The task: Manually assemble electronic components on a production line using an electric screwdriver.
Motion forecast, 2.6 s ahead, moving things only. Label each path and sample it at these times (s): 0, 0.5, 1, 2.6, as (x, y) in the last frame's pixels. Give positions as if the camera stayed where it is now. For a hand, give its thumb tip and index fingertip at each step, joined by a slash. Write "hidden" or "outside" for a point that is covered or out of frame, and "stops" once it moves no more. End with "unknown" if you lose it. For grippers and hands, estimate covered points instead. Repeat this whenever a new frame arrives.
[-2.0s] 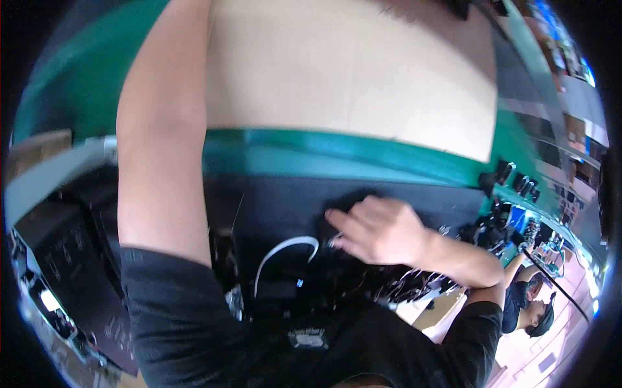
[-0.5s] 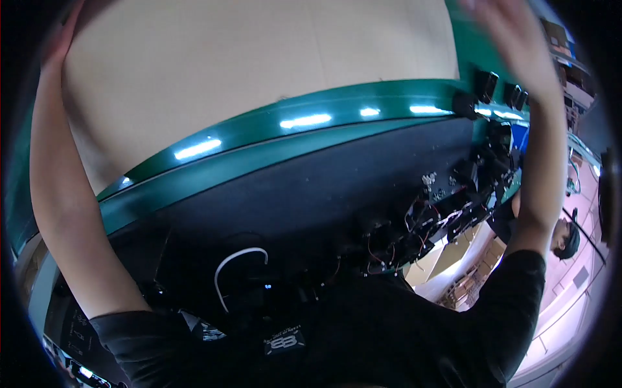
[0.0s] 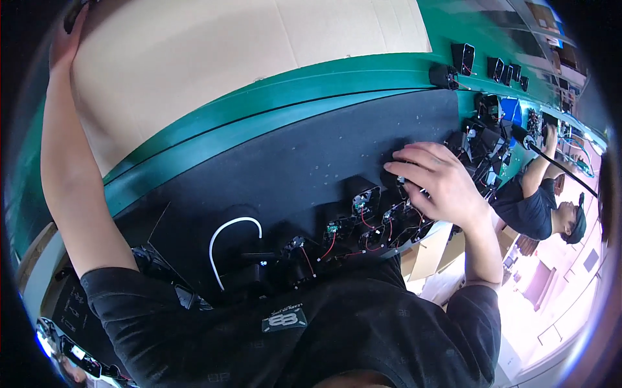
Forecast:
black wired speaker housing: (335, 223) (335, 223) (335, 223) (312, 216)
right hand: (412, 187)/(398, 168) (404, 179)/(393, 150) (376, 195)/(367, 174) (306, 236)/(295, 217)

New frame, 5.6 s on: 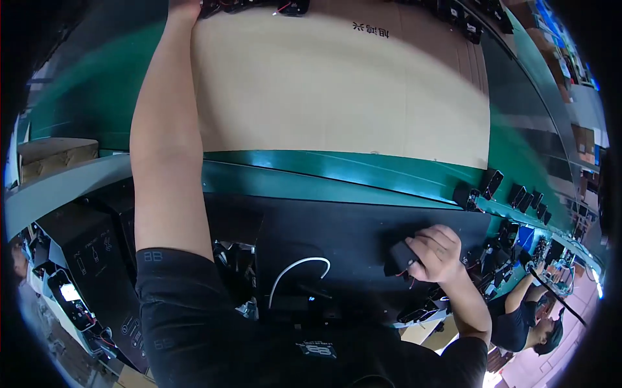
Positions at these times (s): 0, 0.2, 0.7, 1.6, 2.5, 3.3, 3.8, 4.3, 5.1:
large cardboard sheet: (340, 68) (340, 71) (342, 61) (301, 91) (335, 81) (319, 69) (334, 65) (340, 63) (322, 72)
black wired speaker housing: (400, 258) (399, 279) (408, 199) hidden (364, 23) stops
black wired speaker housing: hidden hidden hidden hidden (448, 282) (457, 280) (436, 64) (389, 31) (389, 31)
black wired speaker housing: hidden hidden hidden hidden hidden hidden (462, 95) (425, 51) (425, 51)
left hand: outside outside outside (326, 55)/(326, 43) (255, 9)/outside outside outside outside outside
right hand: (407, 260)/(409, 243) (409, 271)/(407, 261) (419, 185)/(413, 174) unknown

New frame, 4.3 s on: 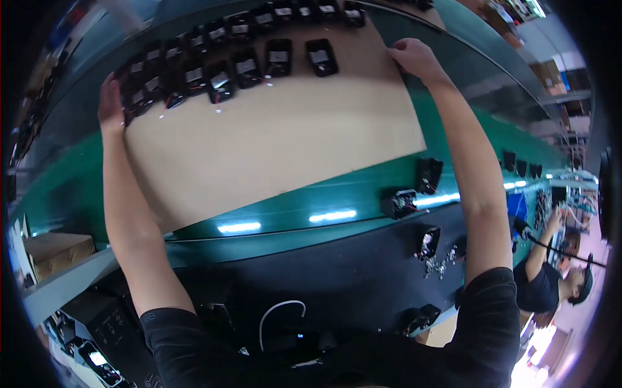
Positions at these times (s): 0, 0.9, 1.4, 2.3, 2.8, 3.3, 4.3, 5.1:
large cardboard sheet: (262, 112) (262, 120) (253, 121) (251, 135) (261, 130) (275, 124) (157, 164) (322, 114)
black wired speaker housing: (398, 204) (398, 204) (471, 159) hidden hidden hidden hidden hidden
black wired speaker housing: (427, 242) (427, 242) (427, 242) (343, 73) hidden hidden hidden hidden
black wired speaker housing: (420, 319) (420, 319) (420, 319) (420, 319) (420, 311) (450, 291) hidden hidden
black wired speaker housing: hidden hidden hidden hidden (377, 327) (377, 327) (385, 308) (410, 175)
left hand: (113, 82)/(112, 74) (115, 76)/(115, 66) (110, 76)/(110, 67) (100, 95)/(99, 85) unknown
right hand: (383, 38)/(391, 43) (412, 141)/(425, 118) (469, 166)/(478, 156) (346, 63)/(348, 49) (418, 318)/(427, 295) (454, 293)/(450, 269) (391, 325)/(383, 307) (416, 168)/(411, 151)

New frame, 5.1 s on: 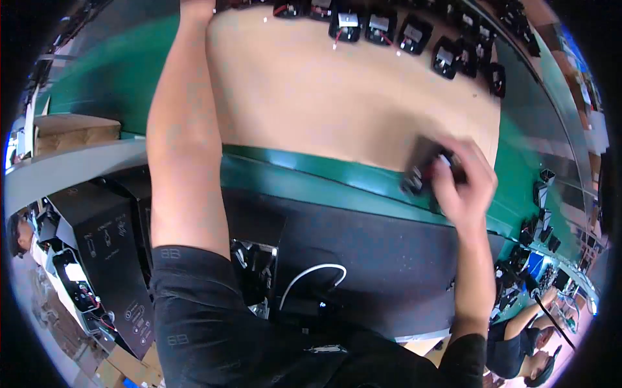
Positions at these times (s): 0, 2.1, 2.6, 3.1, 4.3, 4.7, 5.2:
large cardboard sheet: (355, 78) (332, 66) (335, 70) (354, 67) (345, 78) (372, 85) (355, 76)
black wired speaker housing: (426, 170) (256, 65) (256, 65) (256, 65) (256, 65) (256, 65) (248, 45)
black wired speaker housing: hidden (212, 53) (212, 53) (212, 53) (212, 53) (212, 53) (222, 30)
black wired speaker housing: hidden hidden hidden hidden (457, 364) (279, 78) (292, 64)
black wired speaker housing: hidden hidden hidden hidden (522, 358) (285, 4) (326, 41)
left hand: outside outside outside outside (170, 1)/(176, 15) (206, 8)/(204, 11) (275, 83)/(276, 21)
right hand: (438, 165)/(438, 141) (478, 132)/(475, 138) (478, 138)/(473, 156) (501, 179)/(500, 189) (465, 268)/(517, 215) (321, 73)/(346, 10) (319, 59)/(360, 36)

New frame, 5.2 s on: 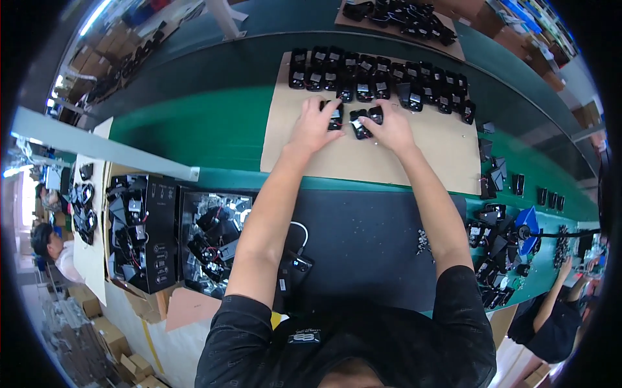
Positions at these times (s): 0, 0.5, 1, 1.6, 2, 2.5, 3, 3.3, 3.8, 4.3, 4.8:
black wired speaker housing: (334, 115) (320, 105) stops
black wired speaker housing: (324, 108) (313, 106) (300, 104) stops
black wired speaker housing: (361, 124) (346, 114) stops
black wired speaker housing: hidden hidden hidden (470, 228) (476, 223) (387, 113) (382, 114) (380, 111) (365, 112) stops
black wired speaker housing: hidden hidden hidden hidden hidden hidden hidden (464, 222) (464, 222) (473, 215) (389, 128)
left hand: (340, 135)/(337, 101) (313, 125)/(316, 86) (269, 100)/(253, 102) (280, 102)/(269, 105) (284, 102)/(271, 105) (280, 108)/(270, 108) (276, 106)/(270, 106) (275, 107)/(268, 107) stops
right hand: (361, 120)/(377, 105) (374, 135)/(391, 116) (460, 236)/(480, 220) (471, 230)/(478, 225) (484, 219)/(486, 217) (391, 109)/(399, 109) (407, 127)/(408, 117) (384, 116)/(389, 112) (380, 125)/(390, 137) (471, 226)/(478, 205) (409, 147)/(398, 137)

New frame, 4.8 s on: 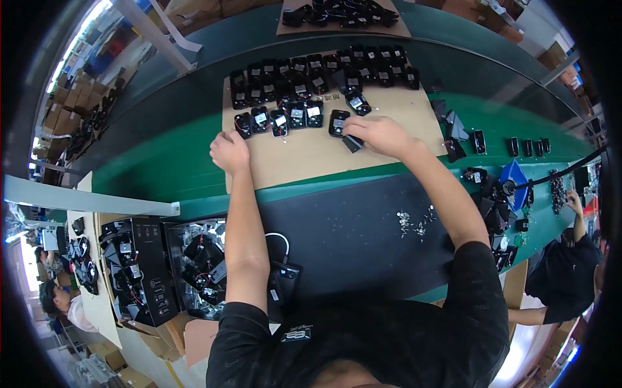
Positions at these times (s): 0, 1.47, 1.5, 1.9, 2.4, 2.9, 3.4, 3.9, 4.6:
large cardboard sheet: (330, 121) (323, 114) (322, 113) (323, 117) (330, 120) (344, 124) (330, 121) stops
black wired speaker housing: (339, 123) (329, 109) stops
black wired speaker housing: (353, 142) (379, 102) stops
black wired speaker housing: hidden (440, 141) (432, 132) (400, 105) (411, 114) stops
black wired speaker housing: hidden hidden hidden hidden hidden hidden (493, 217) (458, 177) (397, 117)
left hand: (231, 132)/(223, 134) (224, 134)/(217, 137) (225, 134)/(218, 137) (224, 133)/(215, 137) (219, 134)/(211, 137) (224, 125)/(218, 129) stops
right hand: (364, 136)/(350, 129) (438, 150)/(435, 134) (429, 139)/(423, 122) (410, 124)/(390, 112) (427, 127)/(432, 131) (438, 145)/(445, 139) (489, 222)/(496, 214) (452, 184)/(465, 172) (452, 115)/(455, 109)

